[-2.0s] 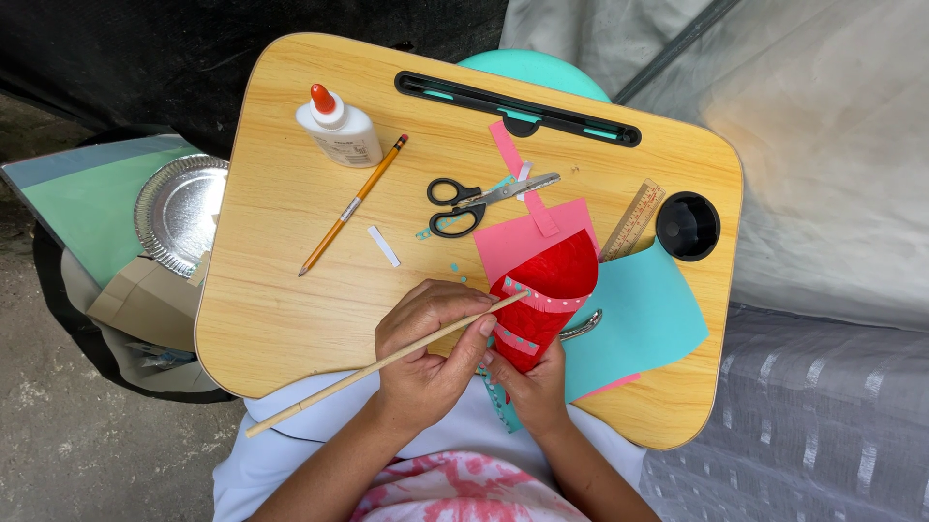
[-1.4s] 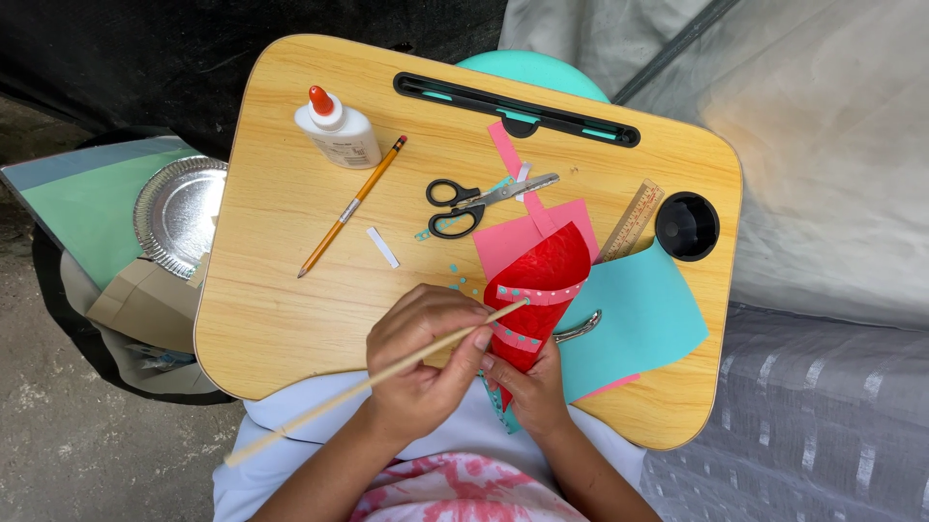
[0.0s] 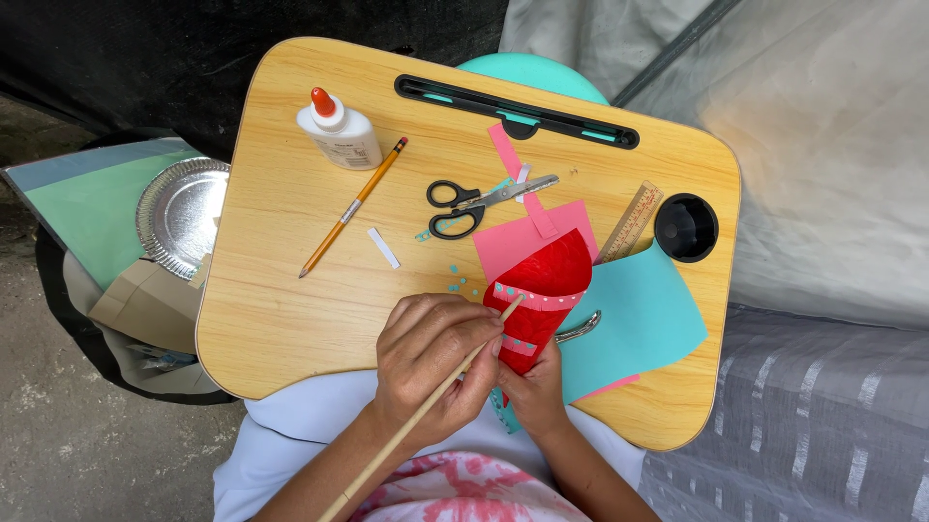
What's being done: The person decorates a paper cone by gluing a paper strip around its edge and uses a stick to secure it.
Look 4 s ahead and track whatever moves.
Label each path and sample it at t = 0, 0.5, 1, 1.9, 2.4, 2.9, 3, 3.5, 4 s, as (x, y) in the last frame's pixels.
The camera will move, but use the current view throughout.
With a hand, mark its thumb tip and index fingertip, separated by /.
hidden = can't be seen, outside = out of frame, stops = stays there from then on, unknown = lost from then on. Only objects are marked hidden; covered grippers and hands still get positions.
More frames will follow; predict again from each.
red paper cone with pink strips: (534, 309) (535, 310) (529, 306) (531, 332) (529, 343) (521, 341) (518, 341) (515, 338) (510, 333)
long wooden stick: (422, 409) (400, 398) (406, 316) (454, 331) (454, 350) (458, 441) (465, 444) (482, 443) (479, 445)
left hand: (497, 337)/(500, 332) (493, 344)/(496, 330) (480, 341)/(481, 324) (508, 386)/(515, 376) (514, 407)/(517, 398) (507, 400)/(499, 392) (511, 391)/(502, 386) (515, 394)/(511, 386) (520, 393)/(506, 387)
right hand: (487, 361)/(502, 327) (490, 362)/(501, 337) (486, 366)/(489, 329) (567, 410)/(595, 317) (557, 377)/(520, 274) (543, 362)/(524, 272) (546, 362)/(524, 275) (542, 367)/(522, 276) (544, 358)/(536, 258)

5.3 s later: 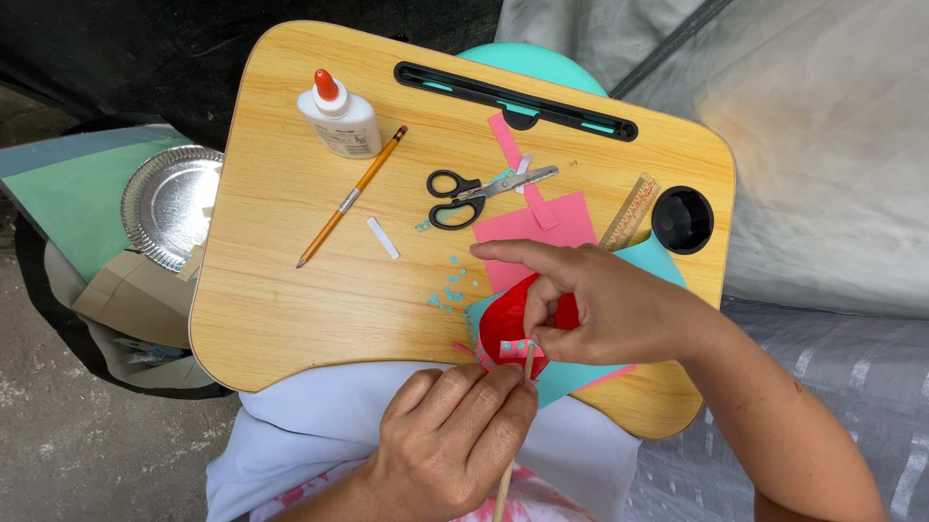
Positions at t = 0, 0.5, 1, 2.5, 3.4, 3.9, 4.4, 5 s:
red paper cone with pink strips: (512, 331) (508, 328) (509, 326) (528, 277) (525, 265) (527, 263) (546, 260) (577, 254)
long wooden stick: (512, 449) (509, 448) (506, 447) (422, 360) (422, 350) (400, 364) (282, 339) (292, 329)
left hand: (527, 398)/(529, 386) (524, 399)/(526, 383) (526, 409)/(526, 400) (493, 313)/(462, 299) (493, 291)/(464, 281) (456, 287)/(458, 255) (353, 246)/(393, 202) (407, 261)/(418, 232)
right hand: (544, 347)/(479, 258) (532, 345)/(461, 258) (547, 336)/(460, 255) (632, 341)/(727, 78) (489, 357)/(486, 273) (490, 341)/(482, 272) (496, 313)/(500, 291) (541, 281)/(578, 247)

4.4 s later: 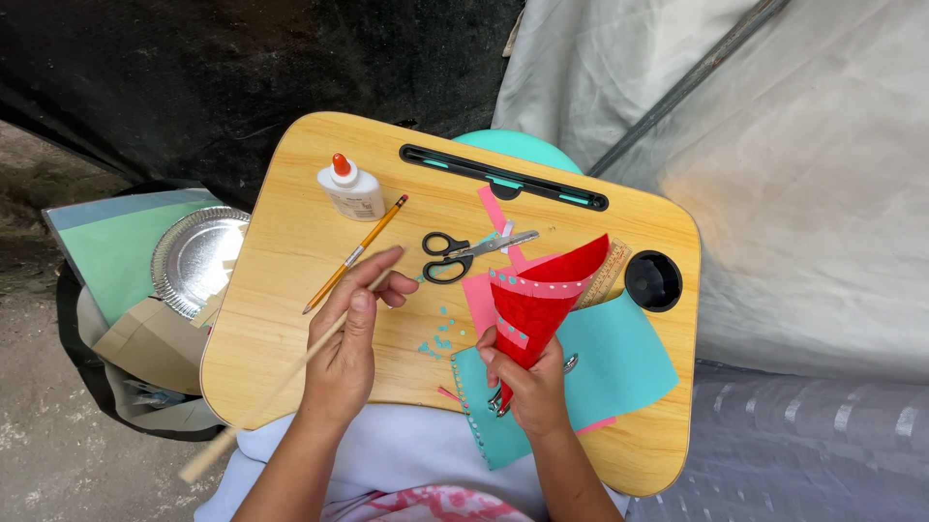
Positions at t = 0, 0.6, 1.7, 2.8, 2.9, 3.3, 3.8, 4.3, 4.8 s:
red paper cone with pink strips: (533, 307) (560, 303) (558, 301) (557, 297) (556, 297) (555, 297) (554, 296) (522, 312) (492, 330)
long wooden stick: (302, 364) (309, 358) (313, 315) (363, 301) (374, 304) (390, 315) (396, 316) (364, 291) (341, 308)
left hand: (365, 288)/(399, 253) (409, 303)/(419, 279) (422, 311)/(429, 304) (434, 310)/(435, 310) (440, 316)/(440, 314) (447, 318)/(447, 318) (449, 320)/(450, 319) (418, 301)/(419, 295) (455, 310)/(449, 298)
right hand: (487, 355)/(492, 335) (529, 326)/(561, 297) (515, 335)/(531, 311) (515, 334)/(529, 317) (516, 334)/(527, 315) (514, 336)/(527, 316) (514, 336)/(527, 316) (485, 355)/(494, 338) (456, 386)/(465, 358)

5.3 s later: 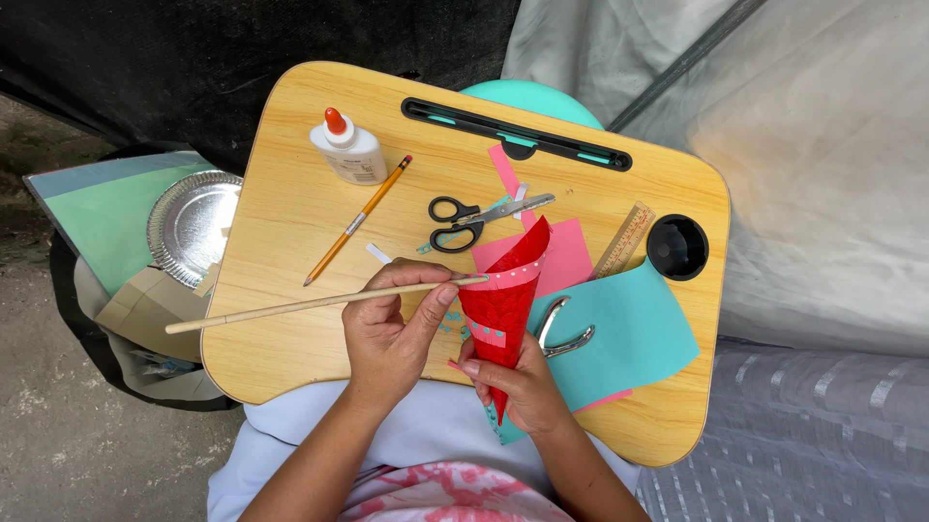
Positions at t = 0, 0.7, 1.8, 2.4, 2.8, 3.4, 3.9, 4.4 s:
red paper cone with pink strips: (501, 307) (498, 309) (502, 311) (520, 305) (554, 308) (549, 287) (556, 286) (547, 293)
long wooden stick: (331, 300) (333, 313) (331, 332) (257, 310) (260, 317) (244, 334) (249, 333) (258, 358)
left hand: (452, 294)/(445, 279) (456, 298)/(449, 282) (463, 307)/(448, 293) (380, 300)/(366, 284) (388, 304)/(374, 288) (371, 299)/(362, 285) (370, 294)/(358, 282) (376, 300)/(370, 282)
right hand: (471, 366)/(467, 340) (469, 372)/(465, 341) (473, 377)/(466, 346) (542, 375)/(482, 330) (574, 387)/(536, 371) (505, 330)/(523, 304) (550, 305)/(590, 273) (516, 354)/(501, 313)

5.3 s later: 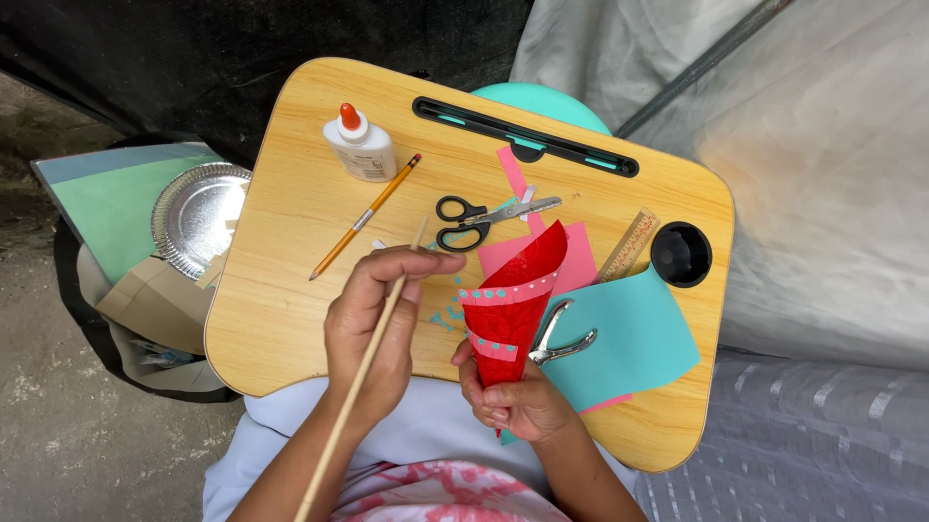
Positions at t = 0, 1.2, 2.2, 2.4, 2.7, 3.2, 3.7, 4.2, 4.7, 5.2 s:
red paper cone with pink strips: (508, 315) (582, 285) (537, 297) (532, 306) (528, 308) (524, 309) (522, 311) stops
long wooden stick: (366, 365) (384, 282) (343, 295) (363, 337) (368, 348) (366, 346) (373, 359) (353, 361) (368, 379) (354, 358)
left hand: (416, 285)/(432, 265) (444, 296)/(446, 295) (467, 299)/(462, 287) (496, 309)/(486, 291) (498, 306)/(488, 288) (495, 304)/(485, 286) (495, 309)/(488, 292) (486, 315)/(476, 299) (491, 315)/(485, 307) (492, 312)/(477, 300)
right hand: (490, 399)/(461, 357) (535, 324)/(533, 294) (497, 349)/(494, 316) (494, 362)/(486, 325) (487, 369)/(480, 328) (485, 371)/(480, 328) (484, 375)/(479, 334) (488, 378)/(473, 342) (482, 380)/(480, 342) (480, 382)/(478, 339)

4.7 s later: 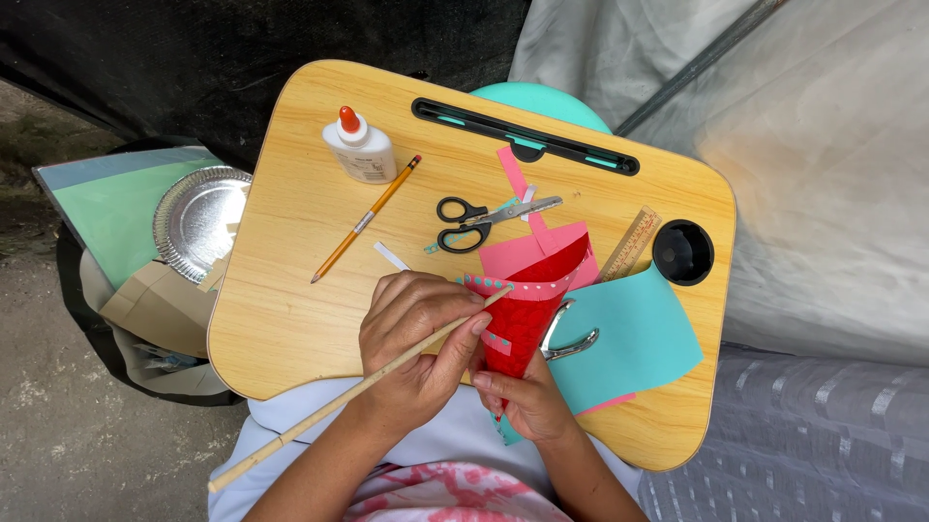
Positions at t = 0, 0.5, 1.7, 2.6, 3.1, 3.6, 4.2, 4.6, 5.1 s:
red paper cone with pink strips: (521, 316) (519, 319) (528, 357) (520, 362) (519, 359) (524, 350) stops
long wooden stick: (366, 383) (351, 362) (437, 317) (448, 335) (443, 440) (480, 441) (483, 445) (485, 446) (495, 453)
left hand: (488, 317)/(481, 309) (489, 315)/(474, 302) (493, 383)/(494, 376) (499, 412)/(494, 401) (516, 396)/(507, 378) (529, 385)/(515, 380) (530, 387)/(513, 381) (533, 387)/(515, 385) (538, 396)/(523, 391)
right hand: (481, 381)/(478, 343) (479, 383)/(477, 340) (481, 423)/(468, 379) (550, 386)/(513, 305) (549, 372)/(521, 287) (556, 381)/(521, 286) (547, 378)/(526, 279) (550, 370)/(536, 274) (559, 371)/(511, 260)

